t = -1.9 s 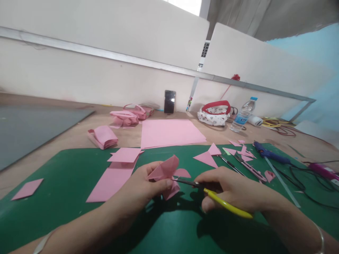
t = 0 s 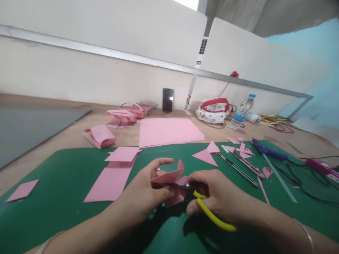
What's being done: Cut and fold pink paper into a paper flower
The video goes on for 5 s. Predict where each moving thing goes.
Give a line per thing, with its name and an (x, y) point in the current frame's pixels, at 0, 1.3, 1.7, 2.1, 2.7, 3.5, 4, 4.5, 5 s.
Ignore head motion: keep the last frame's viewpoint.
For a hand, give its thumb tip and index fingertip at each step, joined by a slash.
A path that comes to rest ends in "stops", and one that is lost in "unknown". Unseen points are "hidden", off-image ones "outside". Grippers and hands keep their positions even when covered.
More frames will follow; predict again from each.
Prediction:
pink paper flower: (172, 181) (158, 160) (162, 162) (164, 163) (163, 163) (162, 164) (162, 166) (164, 167) (168, 173)
yellow-handled scissors: (198, 195) (212, 191) (208, 190) (206, 193) (205, 193) (202, 194) (200, 193) (200, 192) (195, 195)
left hand: (175, 192)/(173, 164) (168, 159)/(162, 157) (173, 164)/(167, 159) (174, 166)/(167, 163) (173, 167)/(167, 160) (172, 165)/(168, 160) (173, 168)/(169, 163) (173, 170)/(168, 164) (180, 179)/(174, 171)
right hand: (186, 219)/(185, 198) (197, 207)/(198, 205) (190, 195)/(190, 200) (187, 202)/(190, 204) (185, 203)/(195, 210) (185, 208)/(195, 208) (183, 206)/(199, 205) (183, 204)/(198, 200) (182, 207)/(188, 200)

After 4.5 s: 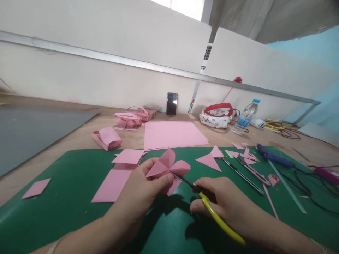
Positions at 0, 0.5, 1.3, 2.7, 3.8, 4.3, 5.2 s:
pink paper flower: (169, 170) (174, 177) (173, 177) (168, 167) (168, 167) (168, 168) (173, 175)
left hand: (178, 174)/(173, 167) (185, 183)/(179, 174) (182, 186)/(178, 176) (179, 171)/(174, 167) (179, 170)/(173, 172) (178, 171)/(173, 169) (183, 181)/(180, 172)
right hand: (187, 208)/(202, 205) (187, 211)/(192, 205) (182, 211)/(179, 193) (188, 210)/(202, 204) (187, 209)/(204, 205) (187, 210)/(205, 206) (193, 204)/(196, 203)

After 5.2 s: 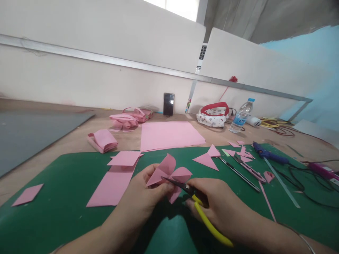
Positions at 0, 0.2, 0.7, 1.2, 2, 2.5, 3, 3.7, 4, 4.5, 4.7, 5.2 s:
pink paper flower: (169, 176) (169, 176) (169, 176) (171, 180) (164, 170) (169, 178) (175, 187) (174, 182) (174, 185) (175, 187) (180, 198) (179, 197)
yellow-handled scissors: (197, 200) (196, 200) (196, 198) (196, 200) (203, 191) (203, 178) (215, 167) (199, 185) (199, 184) (203, 182) (210, 172) (210, 172)
left hand: (179, 181)/(176, 173) (179, 181)/(177, 173) (179, 183)/(175, 174) (181, 187)/(177, 178) (174, 174)/(171, 170) unknown
right hand: (190, 204)/(193, 203) (197, 206)/(196, 206) (195, 205)/(196, 206) (193, 204)/(189, 205) (202, 195)/(197, 195) (186, 187)/(188, 169) (197, 171)/(196, 156) (180, 201)/(182, 177) (185, 196)/(180, 178) (185, 188)/(184, 172) (191, 175)/(192, 162) (193, 178)/(193, 161)

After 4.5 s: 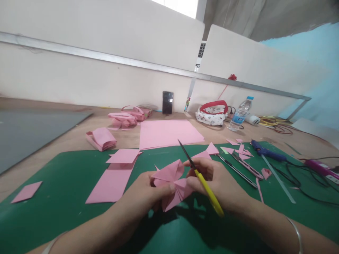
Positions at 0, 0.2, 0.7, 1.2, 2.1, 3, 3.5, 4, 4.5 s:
pink paper flower: (173, 183) (178, 194) (176, 192) (177, 200) (189, 165) (172, 170) (159, 157) (153, 153) (159, 157)
yellow-handled scissors: (201, 178) (207, 169) (208, 169) (209, 170) (220, 161) (200, 176) (207, 179) (192, 190) (192, 191)
left hand: (180, 189)/(171, 199) (186, 195)/(179, 203) (182, 194)/(177, 199) (182, 205)/(169, 209) (169, 162)/(175, 159) (183, 177)/(182, 184) (169, 167)/(167, 172) (162, 159)/(161, 168) (168, 163)/(169, 176)
right hand: (183, 184)/(182, 168) (189, 172)/(190, 159) (190, 174)/(191, 157) (191, 176)/(190, 158) (204, 166)/(202, 150) (181, 180)/(186, 163) (187, 186)/(186, 169) (180, 203)/(193, 202) (179, 202)/(191, 202)

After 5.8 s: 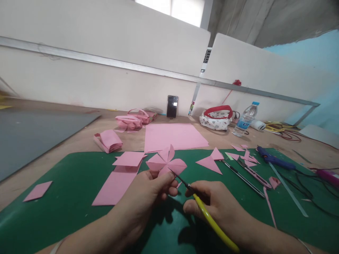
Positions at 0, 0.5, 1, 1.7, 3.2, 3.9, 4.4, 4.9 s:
pink paper flower: (166, 163) (167, 163) (170, 166) (173, 169) (178, 173) (170, 164) stops
left hand: (176, 171)/(177, 184) (177, 173)/(178, 185) (179, 177)/(181, 187) (184, 180)/(184, 194) (189, 185)/(186, 191) (181, 175)/(178, 185) (182, 177)/(182, 179) (183, 178)/(181, 183)
right hand: (181, 210)/(192, 210) (182, 207)/(194, 211) (186, 207)/(194, 209) (197, 211)/(188, 209) (197, 208)/(194, 208) (194, 205)/(190, 202) (194, 207)/(188, 204) (197, 208)/(189, 205)

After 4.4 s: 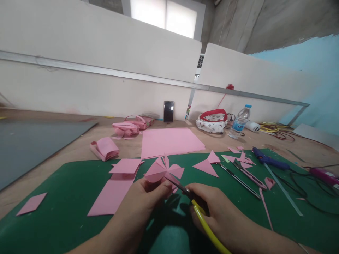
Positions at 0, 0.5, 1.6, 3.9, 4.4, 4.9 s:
pink paper flower: (165, 172) (166, 172) (166, 173) hidden (168, 174) (172, 180)
yellow-handled scissors: (196, 205) (196, 205) (196, 204) (194, 206) (199, 205) (209, 176)
right hand: (190, 211)/(184, 209) (193, 213)/(185, 210) (188, 209)/(196, 213) (189, 213)/(189, 212) (196, 212)/(190, 212) (193, 187)/(189, 176)

